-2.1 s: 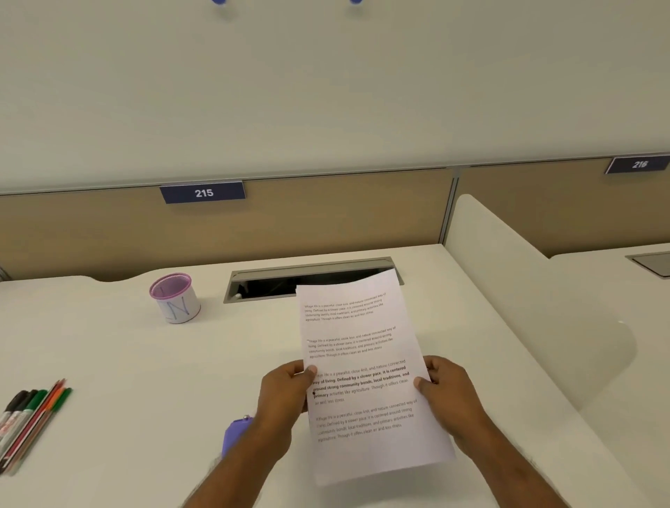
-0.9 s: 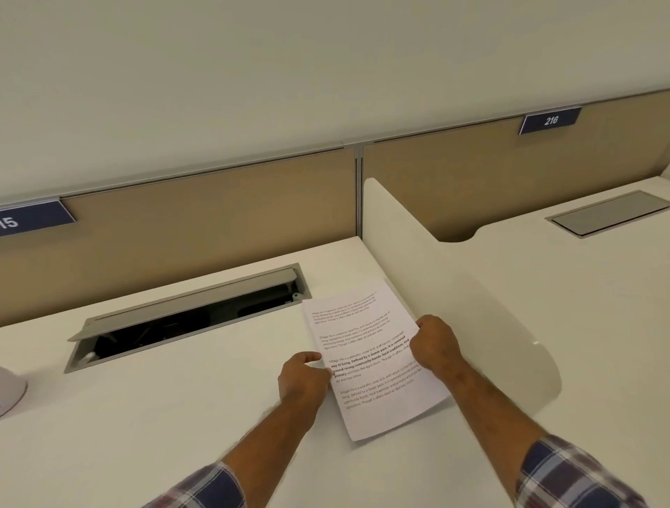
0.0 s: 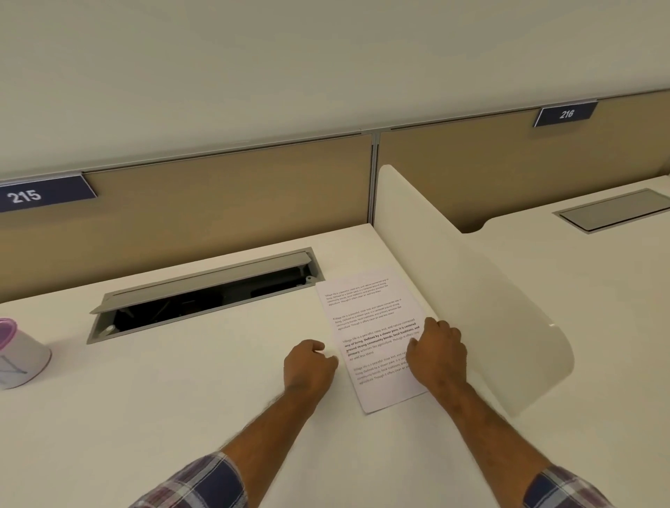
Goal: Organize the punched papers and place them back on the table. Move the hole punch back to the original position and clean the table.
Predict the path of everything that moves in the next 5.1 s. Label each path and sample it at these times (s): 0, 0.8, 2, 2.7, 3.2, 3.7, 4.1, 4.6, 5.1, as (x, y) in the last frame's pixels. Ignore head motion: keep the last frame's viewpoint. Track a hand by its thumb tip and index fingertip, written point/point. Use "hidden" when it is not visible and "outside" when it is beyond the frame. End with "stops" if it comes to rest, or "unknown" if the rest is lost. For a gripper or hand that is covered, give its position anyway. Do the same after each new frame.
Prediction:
printed white paper sheets: (375, 337) (391, 321) stops
purple hole punch: outside outside outside (64, 482) (101, 374) (122, 336) (119, 334) (91, 353) (91, 353)
left hand: (331, 357)/(321, 345) (18, 503)/(21, 479) outside (54, 477)/(55, 430) (58, 472)/(51, 426) stops
right hand: (417, 338)/(424, 332) (214, 473)/(237, 417) outside (85, 500)/(126, 454) (105, 379)/(150, 358) (124, 338)/(178, 320) (121, 339)/(180, 317) (129, 412)/(161, 395) outside

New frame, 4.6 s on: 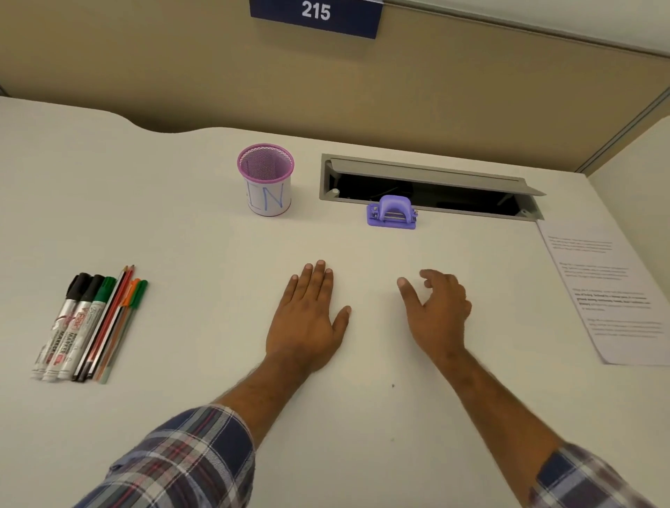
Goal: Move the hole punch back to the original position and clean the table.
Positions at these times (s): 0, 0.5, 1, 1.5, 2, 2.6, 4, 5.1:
tiny paper scrap: (394, 385) (394, 385) (392, 383) (390, 328) (330, 180) (276, 142) hidden hidden
tiny paper scrap: (393, 440) (393, 440) (393, 440) (393, 440) (393, 440) (393, 440) (393, 440) (291, 145)
left hand: (345, 303)/(326, 265) (341, 304)/(327, 268) (342, 304)/(326, 268) (342, 285)/(321, 244) (342, 282)/(319, 242) (338, 280)/(317, 242) (339, 285)/(316, 248) (340, 282)/(318, 242)
right hand: (402, 281)/(420, 276) (398, 385)/(392, 378) (399, 384)/(393, 389) (396, 328)/(391, 329) (336, 175)/(332, 183) (281, 139)/(273, 142) (397, 448)/(389, 431) (296, 144)/(290, 147)

